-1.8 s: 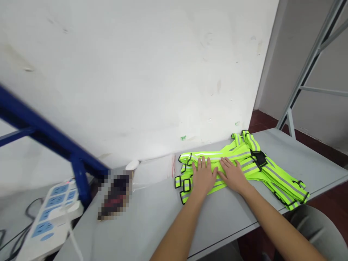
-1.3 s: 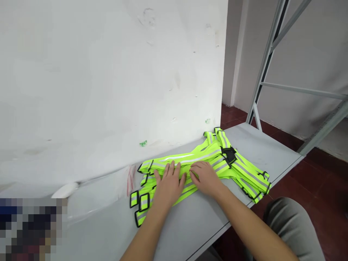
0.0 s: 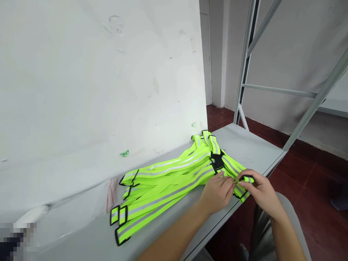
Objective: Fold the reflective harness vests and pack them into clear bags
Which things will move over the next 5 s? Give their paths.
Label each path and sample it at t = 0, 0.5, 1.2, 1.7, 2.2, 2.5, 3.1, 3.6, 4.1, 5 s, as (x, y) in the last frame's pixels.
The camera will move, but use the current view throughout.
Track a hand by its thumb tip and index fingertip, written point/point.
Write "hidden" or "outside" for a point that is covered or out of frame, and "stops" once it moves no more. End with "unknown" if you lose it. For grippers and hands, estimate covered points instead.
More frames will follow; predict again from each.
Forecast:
neon green reflective harness vest: (188, 175) (187, 176) (183, 174) (182, 171) (187, 166) (195, 170) (187, 177) (172, 189) (172, 192) (172, 193)
left hand: (233, 186)/(237, 184) (218, 182)/(223, 171) (218, 180)/(217, 175) (211, 175)/(214, 166) (208, 185)/(207, 164) (178, 180)/(189, 170) (158, 186)/(172, 170) (168, 217)/(158, 196) (137, 216)/(142, 202) (178, 222)/(178, 202)
right hand: (239, 182)/(238, 180) (227, 168)/(227, 162) (215, 155)/(223, 152) (224, 163)/(219, 158) (217, 174)/(218, 170) (217, 178)/(218, 174) (202, 210)/(193, 211) (176, 232)/(164, 232) (211, 195)/(210, 183) (183, 216)/(180, 208)

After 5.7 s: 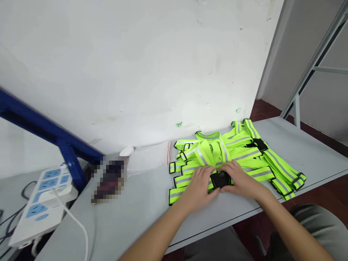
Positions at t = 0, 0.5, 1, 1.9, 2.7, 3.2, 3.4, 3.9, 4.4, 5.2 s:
neon green reflective harness vest: (216, 162) (215, 162) (215, 163) (214, 161) (215, 166) (213, 169) (213, 170) (215, 170) (215, 170) (218, 158)
left hand: (218, 188)/(219, 172) (217, 192)/(220, 178) (219, 193)/(221, 178) (213, 185)/(211, 177) (157, 160)/(164, 162) (114, 160)/(112, 156) (130, 158)/(130, 156) (204, 176)/(210, 177) (206, 176)/(209, 176) (252, 141)/(257, 136)
right hand: (221, 190)/(218, 175) (221, 190)/(218, 179) (224, 189)/(222, 182) (227, 180)/(225, 174) (259, 152)/(259, 151) (269, 152)/(270, 154) (268, 153)/(270, 154) (274, 155)/(277, 153) (285, 164)/(284, 163) (257, 139)/(263, 142)

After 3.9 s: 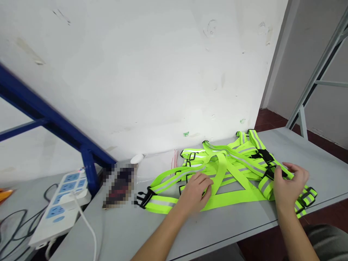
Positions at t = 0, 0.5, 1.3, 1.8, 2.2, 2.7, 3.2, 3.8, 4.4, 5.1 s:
neon green reflective harness vest: (220, 180) (220, 180) (224, 167) stops
left hand: (209, 186)/(215, 187) (211, 186)/(214, 186) (256, 152)/(262, 146) (255, 153)/(266, 150) (257, 156)/(266, 154) (259, 155)/(268, 155) (260, 152)/(265, 154) (252, 143)/(259, 146) (261, 153)/(264, 153) (262, 156)/(269, 158)
right hand: (280, 167)/(282, 164) (291, 176)/(290, 175) (262, 150)/(268, 152) (261, 155)/(263, 153) (263, 154)/(264, 154) (261, 159)/(267, 158) (263, 159)/(270, 161) (276, 160)/(278, 170) (270, 156)/(270, 159) (267, 158)/(269, 162)

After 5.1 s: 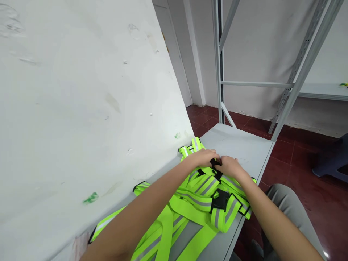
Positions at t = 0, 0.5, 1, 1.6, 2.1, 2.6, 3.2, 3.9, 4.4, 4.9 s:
pile of neon green reflective harness vests: (212, 171) (212, 171) (212, 171) (212, 172) (206, 175) (206, 176) (208, 177) (208, 176) (210, 178) (211, 178)
left hand: (211, 165)/(217, 163) (211, 163)/(217, 160) (210, 162)/(213, 160) (201, 167)/(202, 166) (207, 165)/(204, 169) (196, 170)/(206, 168) (206, 174)/(206, 171) (202, 170)/(208, 170) (207, 176)/(211, 175) (206, 173)/(211, 173)
right hand: (216, 166)/(219, 167) (218, 164)/(222, 170) (219, 164)/(224, 169) (225, 167)/(221, 160) (205, 168)/(211, 178) (208, 172)/(209, 172) (207, 171)/(213, 173) (208, 171)/(216, 168) (214, 173)/(219, 173) (214, 173)/(220, 172)

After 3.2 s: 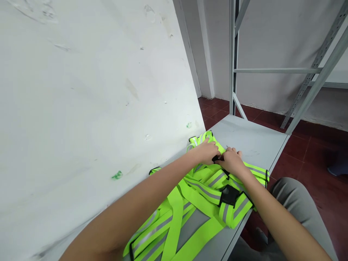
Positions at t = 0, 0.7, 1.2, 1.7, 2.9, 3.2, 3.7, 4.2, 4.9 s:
left hand: (215, 162)/(215, 160) (211, 158)/(217, 159) (216, 164)/(220, 164) (215, 161)/(220, 162) (212, 156)/(216, 151) (210, 160)/(212, 159) (210, 145)/(216, 141) (209, 178)/(209, 176) (213, 172)/(211, 169)
right hand: (216, 160)/(222, 162) (217, 160)/(225, 158) (223, 162)/(227, 162) (223, 162)/(228, 162) (221, 160)/(228, 160) (223, 156)/(228, 163) (224, 154)/(224, 157) (213, 160)/(218, 157) (217, 151)/(217, 156)

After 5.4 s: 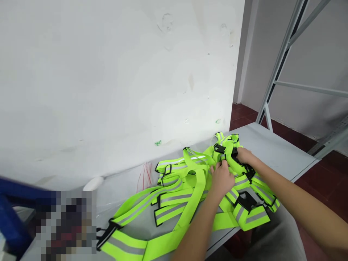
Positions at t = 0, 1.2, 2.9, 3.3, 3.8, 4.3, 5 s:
left hand: (228, 175)/(230, 168) (226, 173)/(224, 165) unknown

